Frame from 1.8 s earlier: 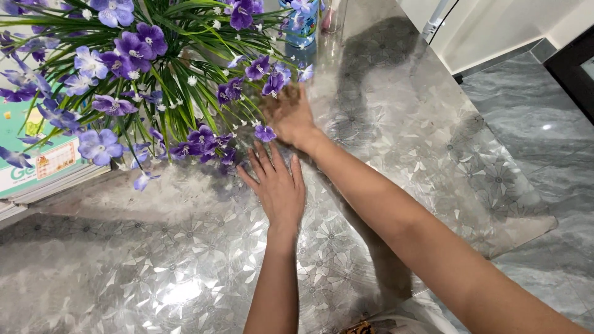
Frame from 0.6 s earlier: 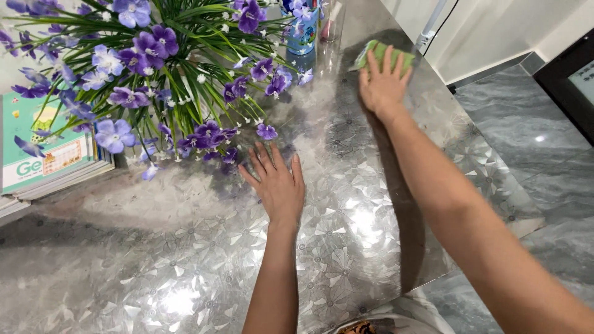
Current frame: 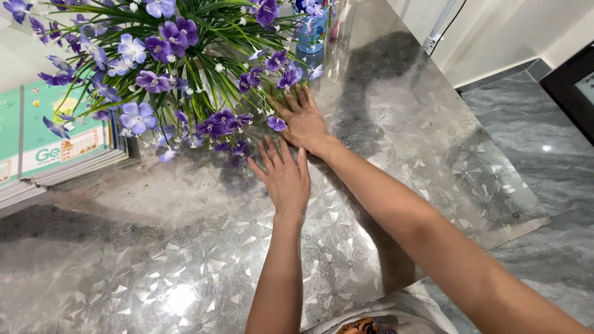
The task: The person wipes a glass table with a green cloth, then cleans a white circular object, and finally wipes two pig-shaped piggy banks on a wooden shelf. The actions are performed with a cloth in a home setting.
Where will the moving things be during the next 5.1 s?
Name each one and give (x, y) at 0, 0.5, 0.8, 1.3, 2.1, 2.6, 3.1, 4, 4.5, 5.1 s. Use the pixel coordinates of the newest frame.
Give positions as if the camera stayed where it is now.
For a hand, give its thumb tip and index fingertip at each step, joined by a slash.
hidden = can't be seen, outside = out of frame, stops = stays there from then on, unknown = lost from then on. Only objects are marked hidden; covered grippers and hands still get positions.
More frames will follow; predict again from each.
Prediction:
green cleaning cloth: (286, 96) (341, 74) (392, 54) (404, 69) (300, 117) (380, 81) (423, 86) (320, 134) (412, 88) (411, 117)
right hand: (275, 128)/(273, 105) (328, 87)/(323, 68) (375, 66)/(375, 47) (379, 80)/(387, 61) (292, 142)/(281, 122) (366, 97)/(361, 78) (402, 98)/(405, 80) (314, 156)/(301, 136) (400, 101)/(396, 84) (389, 134)/(388, 113)

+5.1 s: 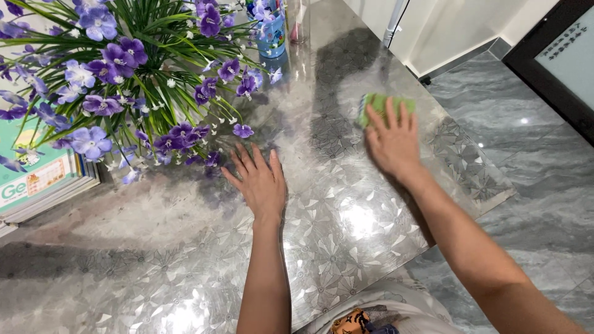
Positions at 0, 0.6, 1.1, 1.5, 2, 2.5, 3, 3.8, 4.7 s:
green cleaning cloth: (387, 110) (319, 91) (383, 69) (424, 106) (405, 83) (385, 73) (434, 142) (383, 92) (340, 44)
right hand: (367, 129)/(366, 108) (306, 110)/(299, 92) (366, 80)/(366, 62) (408, 121)/(406, 101) (386, 100)/(385, 81) (370, 89)/(368, 70) (421, 164)/(412, 139) (361, 108)/(361, 89) (322, 56)/(323, 38)

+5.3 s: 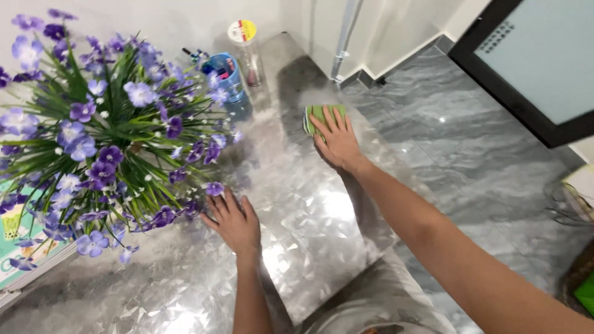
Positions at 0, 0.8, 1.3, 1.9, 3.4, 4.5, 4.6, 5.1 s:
green cleaning cloth: (325, 119) (373, 142) (357, 112) (340, 179) outside outside outside outside
left hand: (246, 199)/(227, 188) (314, 196)/(258, 195) (316, 201)/(259, 203) (305, 205)/(254, 206) (289, 193)/(253, 215) outside outside outside
right hand: (315, 136)/(310, 116) (366, 160)/(358, 140) (354, 128)/(346, 111) (341, 200)/(324, 185) outside outside outside outside

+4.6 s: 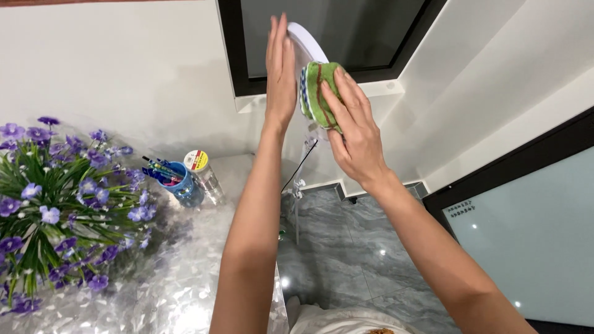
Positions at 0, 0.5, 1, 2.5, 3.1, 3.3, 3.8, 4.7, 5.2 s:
green cleaning cloth: (321, 95) (300, 52) (334, 179) (275, 74) (295, 103) (270, 65) (295, 101) (311, 50) (273, 52)
left hand: (286, 45)/(285, 20) (302, 51)/(306, 25) (289, 51)/(287, 25) (292, 91)/(284, 78) (316, 119)/(294, 107) (285, 83)/(271, 64) (310, 119)/(306, 104) (321, 67)/(321, 47) (267, 35)/(269, 16)
right hand: (338, 122)/(323, 85) (316, 82)/(304, 40) (348, 195)/(338, 172) (332, 109)/(320, 85) (335, 107)/(318, 86) (331, 103)/(315, 88) (332, 105)/(326, 76) (330, 102)/(324, 76) (325, 98)/(320, 73)

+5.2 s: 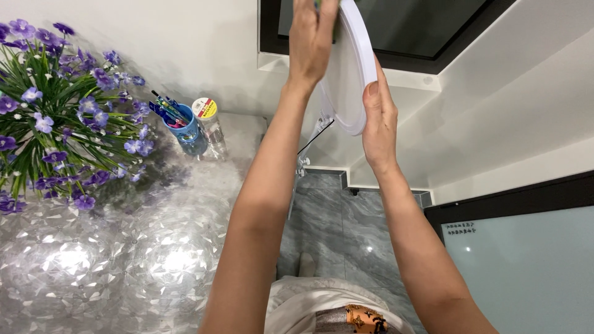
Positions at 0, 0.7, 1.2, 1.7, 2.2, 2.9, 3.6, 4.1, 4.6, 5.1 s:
green cleaning cloth: (327, 17) (317, 93) (346, 126) (324, 72) (345, 98) (335, 97) (355, 5) outside (363, 20) (318, 35)
left hand: outside (308, 80)/(318, 78) (347, 136)/(358, 125) (319, 55)/(318, 43) (346, 113)/(349, 101) (335, 102)/(332, 93) (368, 36)/outside outside (367, 48)/(372, 9) (309, 23)/(308, 17)
right hand: (374, 85)/(373, 55) (374, 99)/(377, 63) (377, 95)/(379, 62) (371, 98)/(375, 64) (379, 102)/(386, 69) (377, 97)/(381, 63) (379, 92)/(370, 63) (382, 93)/(369, 61) (385, 91)/(375, 65) (388, 92)/(379, 62)

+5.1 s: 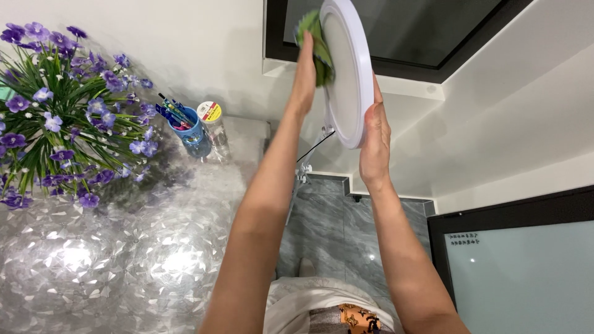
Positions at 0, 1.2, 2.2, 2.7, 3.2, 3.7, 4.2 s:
green cleaning cloth: (316, 46) (335, 97) (274, 195) (213, 261) (178, 317) (130, 325) outside
left hand: (306, 36)/(306, 30) (337, 95)/(338, 88) (250, 186)/(271, 181) (200, 266)/(213, 245) (148, 323)/(157, 303) outside outside
right hand: (379, 104)/(372, 74) (374, 102)/(373, 71) (331, 178)/(333, 153) (232, 273)/(231, 267) (175, 296)/(185, 281) outside/(148, 328) outside

